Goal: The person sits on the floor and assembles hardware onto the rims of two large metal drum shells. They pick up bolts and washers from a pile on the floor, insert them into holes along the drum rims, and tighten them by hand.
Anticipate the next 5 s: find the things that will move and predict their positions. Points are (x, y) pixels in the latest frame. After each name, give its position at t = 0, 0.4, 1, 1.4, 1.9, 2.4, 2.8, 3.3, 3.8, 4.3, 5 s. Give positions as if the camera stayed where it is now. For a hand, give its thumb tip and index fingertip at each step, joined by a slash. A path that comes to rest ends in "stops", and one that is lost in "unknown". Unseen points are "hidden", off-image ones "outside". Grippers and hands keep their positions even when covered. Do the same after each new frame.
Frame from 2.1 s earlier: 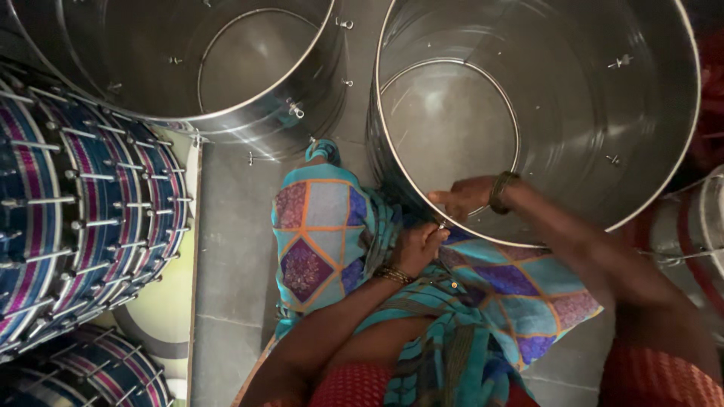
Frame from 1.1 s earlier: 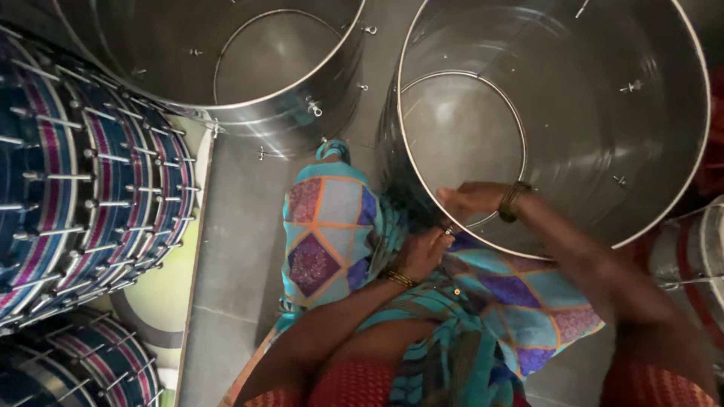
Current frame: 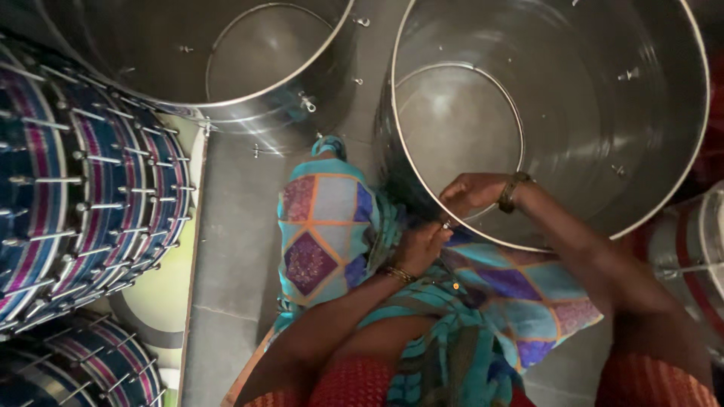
steel eye bolt: (447, 225) (447, 224) (449, 225) (449, 225) (449, 226) (451, 228) (450, 224) (452, 223) (452, 222) (453, 225) (459, 242)
right hand: (452, 211)/(443, 213) (449, 217)/(446, 221) (454, 219)/(449, 215) (447, 222)/(455, 225) (457, 222)/(456, 224) (463, 227)/(447, 221) (459, 223)/(453, 222) (461, 231)/(452, 224) (455, 224)/(453, 223) (570, 147)/(563, 120) (488, 309)/(512, 276)

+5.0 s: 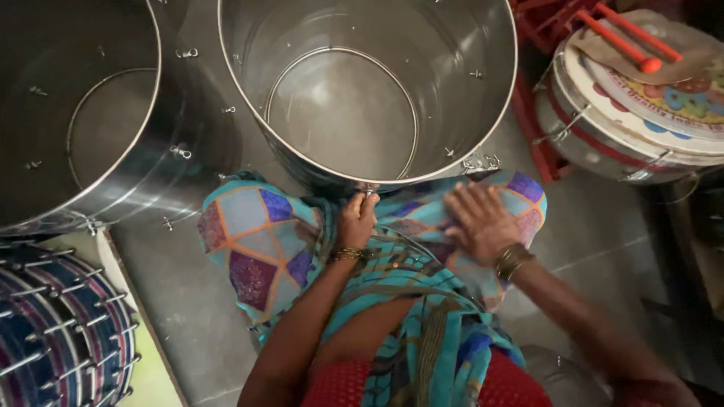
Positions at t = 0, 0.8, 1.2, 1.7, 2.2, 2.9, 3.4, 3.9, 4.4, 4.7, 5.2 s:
large steel drum shell: (362, 74) (362, 74) (362, 74) (362, 74) (362, 74) (360, 56) (354, 40) (358, 43) (362, 45) stops
steel eye bolt: (369, 191) (434, 160) stops
handful of loose bolts and nuts: hidden hidden hidden hidden (405, 172) (405, 172) (413, 152) (445, 196) (450, 206) (450, 206) hidden
left hand: (375, 195)/(375, 202) (397, 229)/(387, 229) (492, 256)/(500, 238) (448, 254)/(448, 239) (433, 275)/(429, 267) (402, 198)/(380, 173) (401, 204)/(378, 176) (397, 170)/(367, 150) (406, 176)/(368, 156) stops
right hand: (447, 235)/(450, 196) (489, 228)/(533, 199) (516, 182)/(517, 181) (468, 224)/(456, 227) (446, 247)/(440, 248) (422, 218)/(422, 210) (391, 171)/(396, 149) (426, 214)/(428, 196) (410, 206)/(409, 207) (395, 232)/(391, 221) (436, 196)/(435, 190)

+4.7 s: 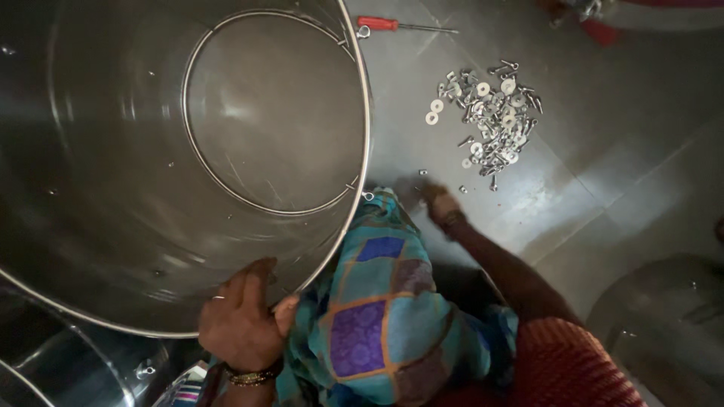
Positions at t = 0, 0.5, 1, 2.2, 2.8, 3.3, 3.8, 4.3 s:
large steel drum shell: (181, 153) (185, 146) (196, 131) (196, 128) (203, 131) (174, 146) (207, 145) (188, 162)
steel eye bolt: (493, 183) (493, 183) (493, 183) (493, 183) (505, 180) (519, 182) (540, 183) (569, 186)
left hand: (298, 288)/(268, 257) (295, 292)/(268, 258) (294, 286)/(273, 258) (289, 282)/(268, 256) (297, 286)/(274, 254) (305, 274)/(278, 251) (239, 258)/(183, 197) (253, 239)/(211, 214)
right hand: (429, 199)/(421, 187) (462, 139)/(458, 132) (434, 126)/(439, 117) (428, 135)/(437, 131) (496, 179)/(508, 179) (471, 185)/(474, 191) (499, 186)/(480, 186) (592, 159)/(578, 169)

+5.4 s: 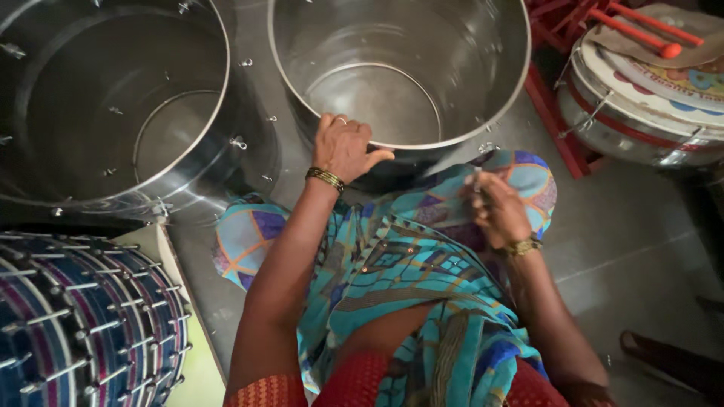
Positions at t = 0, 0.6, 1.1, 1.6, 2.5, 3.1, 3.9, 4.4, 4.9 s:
large steel drum shell: (394, 70) (362, 84) (362, 84) (362, 84) (362, 84) (362, 84) (362, 84) (362, 84) (346, 65)
steel eye bolt: (476, 184) (406, 190) (390, 201) (375, 207) (400, 185) (396, 174) (402, 173) (399, 168) (399, 163)
flat metal washer: (478, 200) (404, 210) (384, 210) (368, 201) (400, 187) (397, 180) hidden hidden hidden
left hand: (393, 156)/(362, 141) (406, 232)/(397, 220) (381, 217)/(378, 211) (361, 200)/(360, 201) (385, 196)/(381, 186) (386, 195)/(385, 193) (396, 186)/(397, 181) (402, 174)/(404, 178) (402, 167)/(404, 173)
right hand: (485, 178)/(472, 184) (415, 192)/(405, 195) (396, 198)/(387, 203) (384, 212)/(379, 211) (404, 192)/(404, 190) (401, 186)/(401, 185) (407, 171)/(408, 173) (430, 159)/(432, 158) (447, 106)/(435, 101)

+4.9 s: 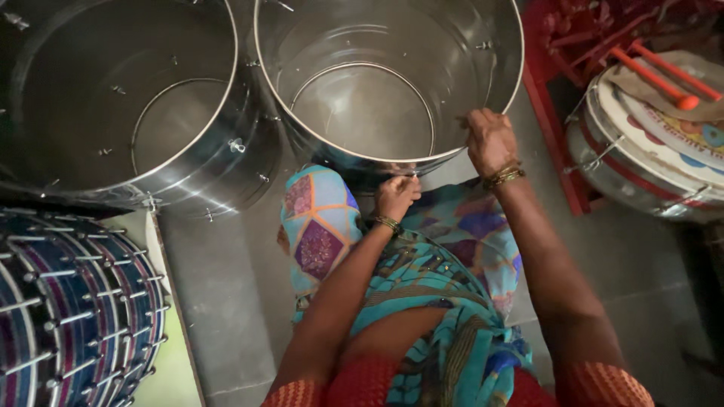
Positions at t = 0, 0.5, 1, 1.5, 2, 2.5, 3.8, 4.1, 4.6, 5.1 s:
large steel drum shell: (385, 75) (417, 88) stops
steel eye bolt: (413, 174) (402, 199) (401, 197) (403, 192) (402, 194) hidden hidden (409, 205) stops
left hand: (415, 179)/(416, 185) (403, 201)/(405, 205) (405, 196)/(406, 201) (405, 194)/(407, 203) (405, 196)/(406, 205) (398, 190)/(401, 198) (408, 203)/(408, 209) (412, 208)/(411, 214) stops
right hand: (474, 126)/(462, 119) (456, 172)/(449, 159) (411, 155)/(409, 149) (403, 188)/(406, 178) (403, 186)/(397, 183) (383, 180)/(380, 180) (352, 138)/(358, 154) (391, 163)/(398, 185) (389, 172)/(404, 196) (389, 174)/(405, 197)

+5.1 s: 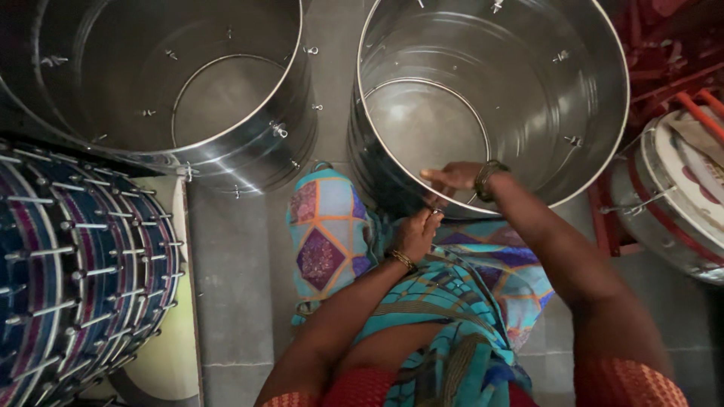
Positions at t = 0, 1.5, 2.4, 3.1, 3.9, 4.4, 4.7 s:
right hand: (424, 172)/(431, 199) (422, 181)/(436, 207) (420, 175)/(429, 201) (442, 202)/(430, 204) (441, 206)/(432, 204) (439, 206)/(427, 203) (446, 203)/(432, 203)

